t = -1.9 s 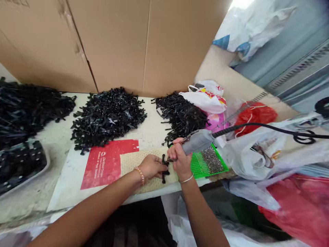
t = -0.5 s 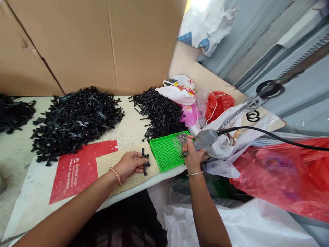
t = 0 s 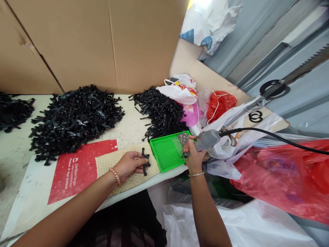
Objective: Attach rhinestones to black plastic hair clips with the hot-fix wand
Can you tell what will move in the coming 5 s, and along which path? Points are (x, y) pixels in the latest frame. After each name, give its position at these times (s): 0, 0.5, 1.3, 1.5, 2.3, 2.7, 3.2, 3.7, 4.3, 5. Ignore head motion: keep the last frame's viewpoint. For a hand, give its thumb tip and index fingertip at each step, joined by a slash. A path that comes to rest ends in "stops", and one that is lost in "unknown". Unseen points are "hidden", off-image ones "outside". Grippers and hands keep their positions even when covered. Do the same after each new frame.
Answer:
gray corded electric wand: (205, 141) (208, 141) (176, 142) (177, 141) (178, 144) (175, 144) (163, 141) (212, 140) (206, 141) (205, 142)
right hand: (190, 140)/(190, 138) (192, 138)/(193, 136) (158, 143)/(158, 140) (157, 143)/(158, 140) (157, 145)/(158, 142) (156, 146)/(157, 143) (145, 150)/(145, 148) (195, 138)/(195, 136) (191, 140)/(191, 138) (190, 141)/(190, 140)

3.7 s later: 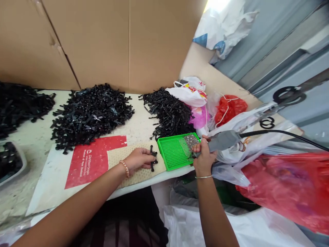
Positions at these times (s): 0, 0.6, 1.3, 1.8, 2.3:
gray corded electric wand: (221, 142) (215, 143) (214, 143) (191, 137) (185, 136)
right hand: (204, 138)/(204, 137) (199, 141)/(199, 139) (198, 142)/(198, 140) (174, 134)/(173, 132) (169, 135)/(168, 133)

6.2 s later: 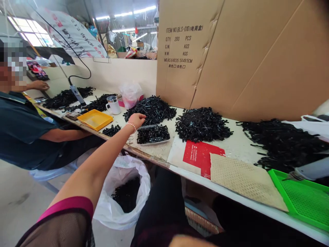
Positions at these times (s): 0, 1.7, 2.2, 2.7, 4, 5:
black plastic clip assembly: hidden hidden hidden (215, 147) (203, 156) (185, 151)

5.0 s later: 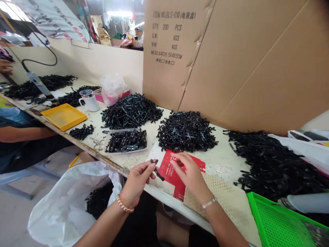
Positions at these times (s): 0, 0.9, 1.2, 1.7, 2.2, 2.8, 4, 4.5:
black plastic clip assembly: (157, 171) (153, 178) (160, 195) (167, 198) (172, 197) (175, 197) (173, 194) (174, 194)
left hand: (158, 165)/(159, 169) (153, 168)/(157, 172) (162, 188)/(168, 190) (164, 197)/(171, 195) (175, 195)/(177, 199) (177, 193)/(181, 201) (180, 193)/(177, 202) (177, 193)/(177, 200)

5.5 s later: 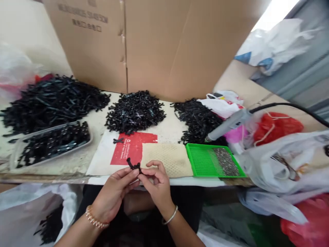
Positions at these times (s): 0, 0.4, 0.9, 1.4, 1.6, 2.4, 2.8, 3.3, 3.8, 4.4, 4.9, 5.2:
gray corded electric wand: (229, 125) (229, 125) (265, 147) (271, 165) (268, 165) (267, 164) (265, 164) (264, 163) (253, 145) (230, 138) stops
black plastic clip assembly: (136, 169) (174, 157) (188, 158) stops
left hand: (142, 173)/(139, 171) (180, 156)/(177, 155) (194, 158)/(189, 157) (194, 158)/(188, 158) (194, 159)/(188, 158) (193, 159)/(188, 158) (193, 158)/(187, 158) (194, 159)/(189, 158) stops
right hand: (143, 176)/(144, 172) (221, 147)/(247, 140) (239, 149)/(243, 143) (246, 157)/(245, 157) (245, 157)/(244, 157) (243, 157)/(242, 156) (242, 157)/(241, 155) (240, 157)/(241, 157) (235, 138)/(230, 137) (212, 133)/(210, 133) stops

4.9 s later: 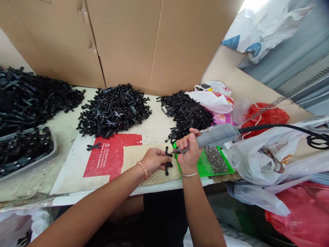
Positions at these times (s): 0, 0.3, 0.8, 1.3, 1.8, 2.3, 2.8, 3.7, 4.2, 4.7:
gray corded electric wand: (211, 137) (211, 137) (199, 132) (236, 142) (247, 155) (245, 155) (244, 154) (211, 145) stops
right hand: (192, 133)/(191, 132) (190, 134)/(190, 132) (180, 133)/(181, 133) (205, 139)/(205, 134) (225, 151)/(225, 148) (223, 151)/(223, 149) (222, 151)/(221, 150) (190, 142)/(189, 139) stops

